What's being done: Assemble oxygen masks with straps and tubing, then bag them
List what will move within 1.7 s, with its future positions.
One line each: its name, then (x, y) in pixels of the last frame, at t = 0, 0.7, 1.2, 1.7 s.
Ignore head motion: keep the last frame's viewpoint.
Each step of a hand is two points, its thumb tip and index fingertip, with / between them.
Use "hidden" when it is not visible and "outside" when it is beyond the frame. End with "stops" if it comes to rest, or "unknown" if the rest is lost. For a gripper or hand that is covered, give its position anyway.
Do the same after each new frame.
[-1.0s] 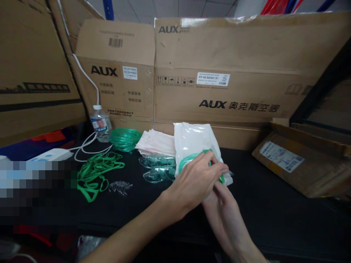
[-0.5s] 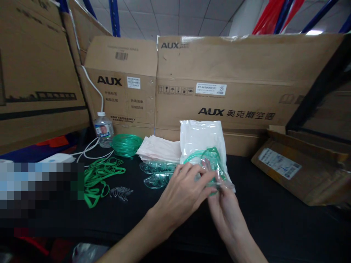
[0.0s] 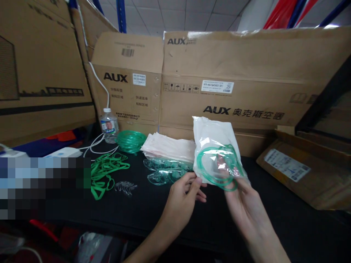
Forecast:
white and clear packaging pouch: (217, 151) (215, 158) (218, 168) (214, 168)
assembled oxygen mask with coiled green tubing: (219, 167) (218, 168) (220, 182) (218, 184)
left hand: (204, 176)/(204, 181) (202, 183)/(199, 168) (194, 161)/(208, 163) unknown
right hand: (230, 168)/(232, 154) (227, 169)/(228, 155) (230, 180)/(226, 172) (233, 187)/(222, 177)

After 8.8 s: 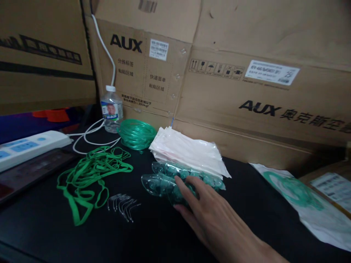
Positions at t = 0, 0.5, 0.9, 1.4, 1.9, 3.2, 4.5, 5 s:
clear green oxygen mask: (211, 182) (211, 182) (211, 182) (211, 182) (218, 189) outside outside outside
right hand: (177, 207)/(173, 181) (219, 189)/(213, 174) (212, 196)/(211, 176) (215, 197)/(214, 177) (229, 203)/(224, 182) outside/(246, 254) unknown

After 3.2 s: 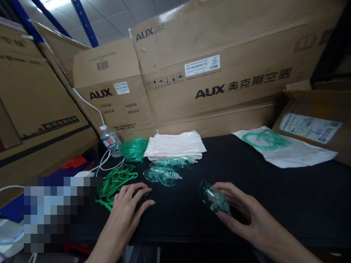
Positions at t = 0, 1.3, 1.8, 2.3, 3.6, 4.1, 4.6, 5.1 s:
clear green oxygen mask: (214, 199) (198, 217) (196, 215) (200, 214) (196, 221) (196, 216) (196, 202) (193, 190)
metal nose clip: hidden hidden hidden (182, 211) hidden hidden (186, 192) (179, 185)
left hand: (152, 199)/(152, 191) (197, 234)/(191, 206) (193, 227)/(190, 202) (188, 219)/(192, 202) (188, 213)/(190, 206) (186, 210)/(188, 205) (191, 197)/(193, 191) (180, 188)/(179, 178)

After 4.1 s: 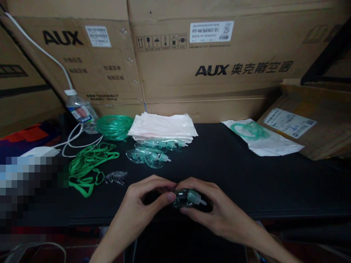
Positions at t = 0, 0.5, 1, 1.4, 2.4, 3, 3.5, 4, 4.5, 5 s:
clear green oxygen mask: (185, 199) (187, 185) (184, 174) (169, 164) (177, 172) (176, 174) (177, 175) (176, 174) (168, 174) (166, 179)
metal nose clip: hidden (176, 175) (169, 168) (156, 159) (165, 167) (165, 168) (164, 170) (163, 171) (164, 175) (165, 180)
left hand: (174, 193)/(177, 187) (183, 180)/(183, 174) (171, 171)/(169, 161) (159, 163)/(154, 154) (165, 169)/(166, 163) (165, 169)/(165, 163) (163, 171)/(161, 167) (163, 171)/(158, 173) (163, 175)/(155, 174) (166, 183)/(162, 185)
right hand: (181, 213)/(174, 198) (184, 199)/(179, 181) (177, 183)/(180, 164) (164, 168)/(163, 156) (168, 179)/(174, 156) (166, 183)/(170, 162) (165, 183)/(175, 157) (170, 181)/(175, 158) (162, 186)/(165, 159) (163, 192)/(162, 165)

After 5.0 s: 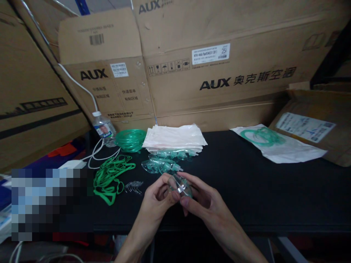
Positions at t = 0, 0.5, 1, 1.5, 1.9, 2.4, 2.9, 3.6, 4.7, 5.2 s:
clear green oxygen mask: (181, 187) (184, 191) (184, 210) (177, 199) (176, 200) (179, 201) (179, 202) (180, 195) (172, 192) (175, 190)
metal nose clip: (180, 188) (182, 191) (181, 197) (167, 197) (165, 198) (164, 198) (164, 199) (170, 178) (163, 181) (166, 179)
left hand: (181, 191)/(178, 193) (178, 194)/(185, 184) (174, 213)/(183, 200) (166, 203)/(173, 190) (166, 202)/(172, 192) (163, 204)/(170, 194) (163, 204)/(169, 194) (168, 180)/(172, 172) (166, 178)/(166, 176) (169, 177)/(169, 175)
right hand: (180, 199)/(176, 174) (185, 193)/(176, 177) (184, 192)/(170, 204) (173, 209)/(169, 195) (172, 209)/(168, 197) (177, 209)/(172, 198) (180, 213)/(173, 195) (183, 204)/(179, 190) unknown

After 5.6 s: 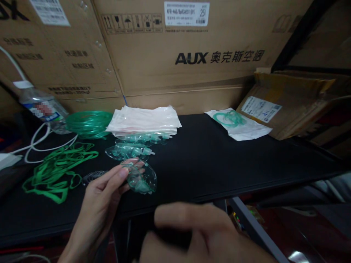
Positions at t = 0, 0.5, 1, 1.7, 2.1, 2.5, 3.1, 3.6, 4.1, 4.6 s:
clear green oxygen mask: (140, 177) (141, 177) (143, 178) (144, 180) (143, 177) (145, 180) (159, 187) (153, 179) (157, 179) (156, 180)
metal nose clip: (129, 167) (136, 173) (139, 172) (141, 172) (142, 173) (143, 173) (146, 181) (144, 172) (147, 179) (145, 176)
left hand: (131, 165)/(135, 163) (133, 171)/(135, 160) (137, 170)/(141, 162) (140, 170)/(140, 165) (138, 171)/(137, 167) (139, 170)/(140, 167) (146, 182)/(146, 191) (145, 174)/(150, 174) (151, 183)/(154, 171) (146, 177)/(152, 179)

